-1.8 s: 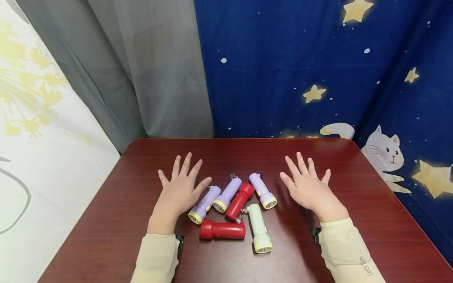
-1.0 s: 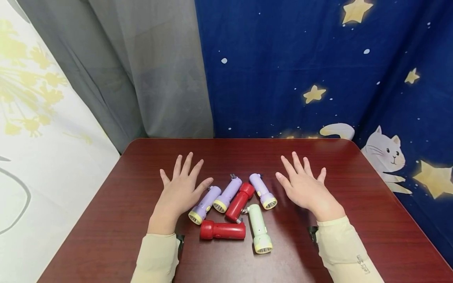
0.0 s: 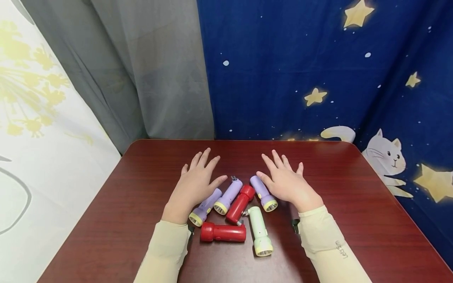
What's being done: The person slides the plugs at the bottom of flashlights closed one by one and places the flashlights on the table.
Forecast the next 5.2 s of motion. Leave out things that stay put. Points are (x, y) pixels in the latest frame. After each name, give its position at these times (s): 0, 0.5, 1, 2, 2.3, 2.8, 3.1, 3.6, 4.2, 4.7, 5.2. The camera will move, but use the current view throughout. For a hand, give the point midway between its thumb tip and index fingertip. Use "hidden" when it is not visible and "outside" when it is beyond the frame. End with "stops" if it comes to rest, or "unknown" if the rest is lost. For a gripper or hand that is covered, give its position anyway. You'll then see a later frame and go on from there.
purple flashlight: (205, 207) (205, 207) (208, 204) (206, 193) (212, 180) (222, 167) (233, 168) (242, 169) (242, 170) (242, 148) (240, 163)
left hand: (218, 168) (225, 178) (204, 197) (201, 191) (206, 178) (219, 167) (230, 169) (238, 168) (238, 162) (237, 142) (236, 155)

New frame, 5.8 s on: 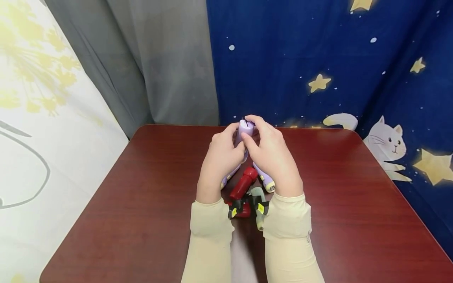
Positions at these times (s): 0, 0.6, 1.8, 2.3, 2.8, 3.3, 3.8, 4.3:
purple flashlight: (245, 137) (248, 138) (248, 141) (244, 144) (245, 139) (229, 132) (215, 138) (208, 143)
left hand: (240, 134) (243, 136) (244, 140) (241, 141) (241, 139) (227, 130) (212, 127) (203, 134)
right hand: (240, 128) (244, 130) (243, 134) (243, 136) (244, 133) (244, 137) (253, 146) (254, 155)

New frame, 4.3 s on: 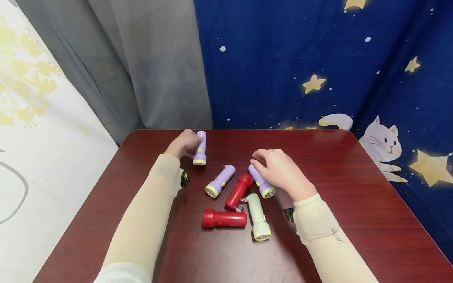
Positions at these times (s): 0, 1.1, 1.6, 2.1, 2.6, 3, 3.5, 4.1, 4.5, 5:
purple flashlight: (200, 149) (196, 155) (195, 156) stops
red flashlight: (239, 193) (239, 193) (239, 193) (237, 196) (236, 197) (235, 188) (242, 166) (247, 155) (245, 159) (242, 169)
left hand: (195, 139) (190, 148) (191, 148) (190, 146) (190, 139) (194, 121) (214, 116) (238, 162) (236, 161) (235, 159)
right hand: (248, 161) (249, 168) (243, 175) (231, 197) (232, 199) (230, 191) (236, 169) (239, 156) (240, 155) (240, 161)

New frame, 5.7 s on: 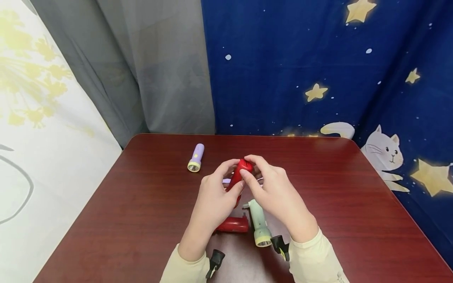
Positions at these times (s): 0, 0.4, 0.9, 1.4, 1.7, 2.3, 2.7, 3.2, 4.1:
red flashlight: (239, 178) (240, 177) (240, 179) (240, 179) (240, 178) (241, 178) (240, 178) (237, 173) (215, 165)
left hand: (238, 172) (239, 175) (240, 177) (241, 176) (242, 176) (241, 176) (242, 176) (237, 167) (213, 157)
right hand: (239, 168) (239, 172) (241, 176) (242, 178) (243, 178) (243, 179) (244, 175) (241, 166) (236, 184)

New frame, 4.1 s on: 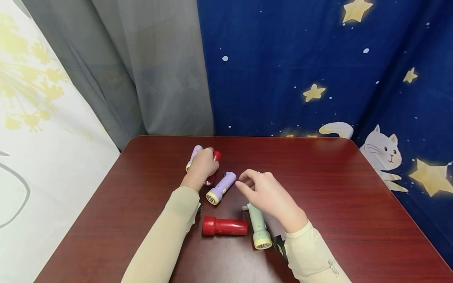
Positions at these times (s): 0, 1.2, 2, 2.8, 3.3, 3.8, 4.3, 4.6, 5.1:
red flashlight: (213, 167) (212, 169) (211, 156) (211, 161) stops
pale green flashlight: (258, 226) (258, 226) (259, 226) (259, 226) (256, 220) (254, 203) (250, 198) (249, 193) (243, 184)
left hand: (211, 159) (209, 177) (210, 167) (205, 156) (210, 154) (241, 184) (246, 189) (242, 184) (236, 178)
right hand: (233, 185) (235, 192) (241, 209) (245, 213) (243, 204) (246, 185) (244, 184) (241, 182) (236, 176)

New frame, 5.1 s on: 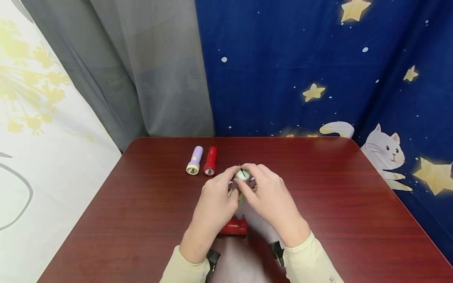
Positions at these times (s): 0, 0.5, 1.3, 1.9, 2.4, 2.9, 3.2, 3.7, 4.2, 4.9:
right hand: (235, 176) (235, 176) (240, 186) (239, 187) (241, 189) (240, 189) (236, 185) (236, 182) (239, 181) (246, 173)

